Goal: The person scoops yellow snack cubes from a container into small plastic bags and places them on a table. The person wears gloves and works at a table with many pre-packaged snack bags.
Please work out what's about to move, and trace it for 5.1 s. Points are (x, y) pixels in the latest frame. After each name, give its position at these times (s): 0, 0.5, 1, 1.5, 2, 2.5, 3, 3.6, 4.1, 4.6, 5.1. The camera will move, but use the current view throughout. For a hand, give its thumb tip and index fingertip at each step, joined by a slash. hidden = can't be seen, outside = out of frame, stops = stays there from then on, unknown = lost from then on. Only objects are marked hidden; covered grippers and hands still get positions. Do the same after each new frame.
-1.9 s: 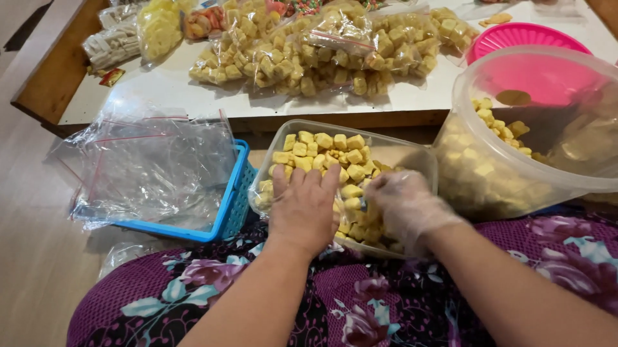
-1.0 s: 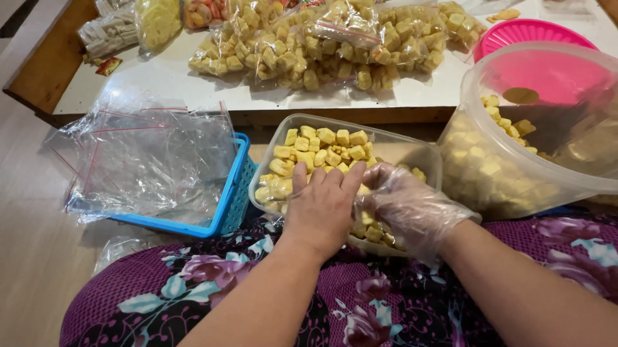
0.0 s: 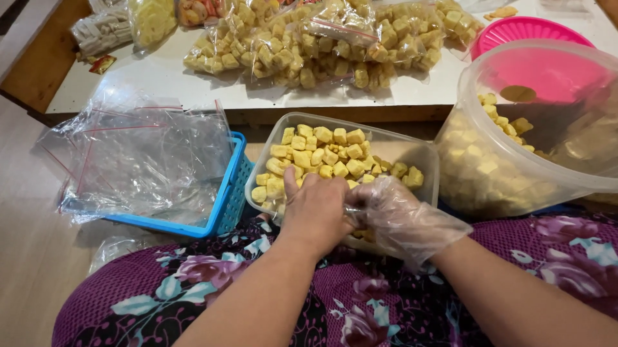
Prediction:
clear zip bag of yellow snack cubes: (323, 204) (317, 203) (330, 199) (335, 197) (339, 194) (345, 191) (346, 192) (333, 196) stops
left hand: (360, 217)/(344, 204) (343, 206)/(348, 170) (339, 208)/(339, 198) (347, 214)/(346, 203) (339, 207)/(344, 201) (342, 197)/(342, 185) (348, 209)/(338, 207) (343, 217)/(343, 159) (349, 206)/(341, 178) (332, 190)/(332, 185) (335, 211)/(324, 183)
right hand: (348, 216)/(339, 212) (337, 240)/(316, 230) (353, 186)/(352, 200) (356, 186)/(357, 193) (357, 172)/(356, 189) (370, 161)/(365, 176) (372, 160)/(364, 168) (345, 195)/(337, 194) (347, 200)/(340, 203) (350, 237)/(358, 221) (359, 190)/(358, 174)

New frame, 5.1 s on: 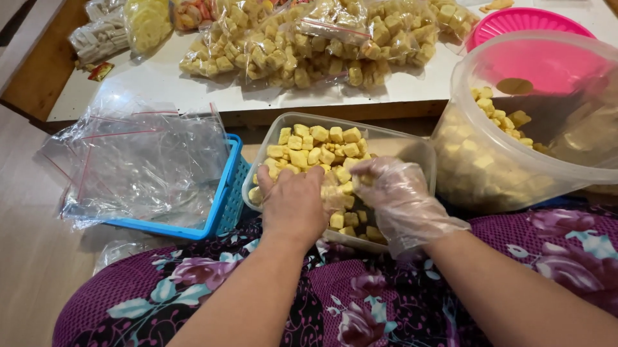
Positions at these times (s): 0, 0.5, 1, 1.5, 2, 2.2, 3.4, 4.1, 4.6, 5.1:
clear zip bag of yellow snack cubes: (326, 194) (331, 191) (330, 194) (325, 197) (328, 193) (330, 196) (342, 185) (338, 187) (336, 188) (333, 190)
handful of yellow snack cubes: (365, 180) (348, 178) hidden hidden hidden hidden hidden hidden hidden hidden
left hand: (331, 210)/(319, 182) (349, 205)/(336, 177) (341, 202)/(340, 164) (344, 215)/(347, 162) (326, 202)/(338, 181) (326, 211)/(339, 164) (343, 184)/(346, 163) (330, 184)/(339, 169) (344, 196)/(340, 178) (327, 187)/(320, 188)
right hand: (355, 189)/(354, 173) (342, 174)/(342, 160) (348, 199)/(336, 195) (340, 190)/(343, 205) (336, 185)/(333, 191) (324, 206)/(337, 205) (368, 164)/(366, 182) (357, 167)/(356, 178) (356, 169)/(354, 181) (350, 191)/(351, 197)

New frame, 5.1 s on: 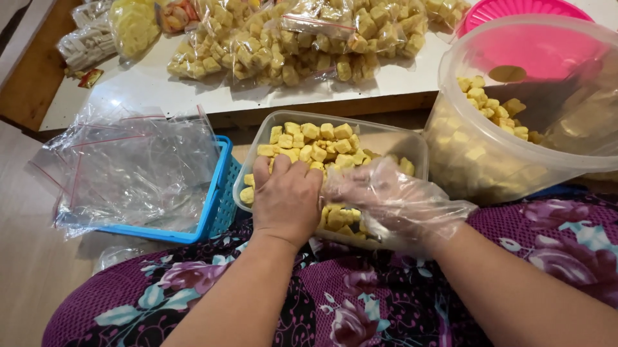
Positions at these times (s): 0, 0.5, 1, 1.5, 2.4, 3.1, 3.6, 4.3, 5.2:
clear zip bag of yellow snack cubes: (323, 188) (322, 186) (323, 201) (316, 187) (321, 196) (320, 197) (324, 194) (327, 193) (324, 184)
left hand: (317, 185)/(311, 187) (320, 196)/(316, 162) (354, 236)/(350, 170) (332, 183)/(324, 153) (333, 217)/(328, 173) (339, 203)/(348, 165) (337, 209)/(332, 173) (329, 204)/(327, 190) (317, 202)/(312, 169)
right hand: (339, 189)/(341, 195) (345, 188)/(330, 172) (342, 187)/(329, 180) (334, 215)/(346, 185) (322, 206)/(327, 198) (361, 224)/(339, 213) (321, 182)/(332, 197) (327, 175)/(331, 191) (335, 238)/(341, 215)

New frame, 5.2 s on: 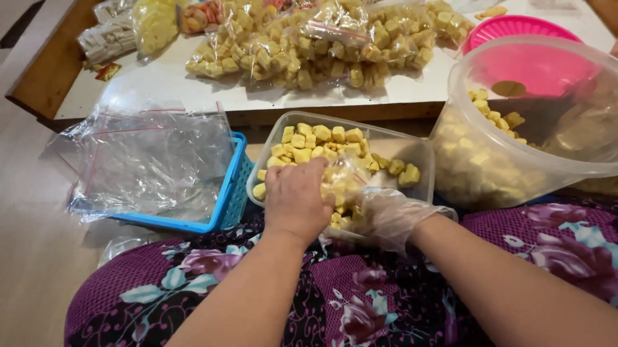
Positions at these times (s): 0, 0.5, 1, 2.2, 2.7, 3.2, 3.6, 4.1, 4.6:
clear zip bag of yellow snack cubes: (336, 181) (335, 183) (338, 194) (342, 193) stops
left hand: (329, 198)/(325, 167) (313, 183)/(314, 175) (335, 217)/(332, 187) (335, 201)/(347, 181) (355, 202)/(351, 156) (333, 197)/(342, 169) (341, 203)/(342, 166) (348, 209)/(347, 169) (339, 203)/(343, 166)
right hand: (345, 234)/(349, 213) (356, 212)/(355, 193) (348, 203)/(347, 188) (356, 181)/(361, 193) (344, 210)/(352, 185) (356, 211)/(357, 197) (344, 182)/(356, 168) (347, 182)/(349, 178) (335, 189)/(336, 174)

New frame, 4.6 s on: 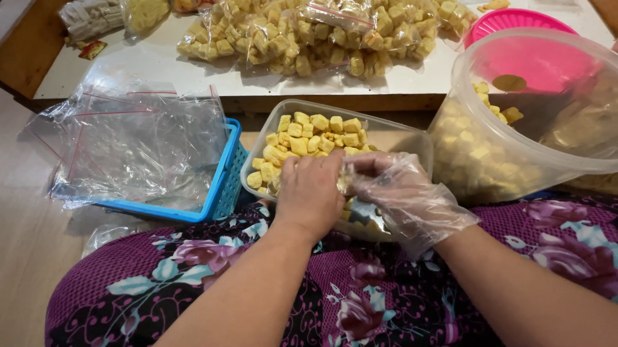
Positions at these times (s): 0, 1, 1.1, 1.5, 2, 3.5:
left hand: (337, 195)/(342, 157) (332, 190)/(359, 148) (331, 186)/(356, 145) (348, 209)/(357, 152) (335, 189)/(334, 193) (342, 186)/(342, 132)
right hand: (335, 180)/(336, 165) (346, 200)/(342, 176) (353, 191)/(351, 175) (335, 184)/(339, 187) (343, 178)/(348, 189) (355, 170)/(350, 179)

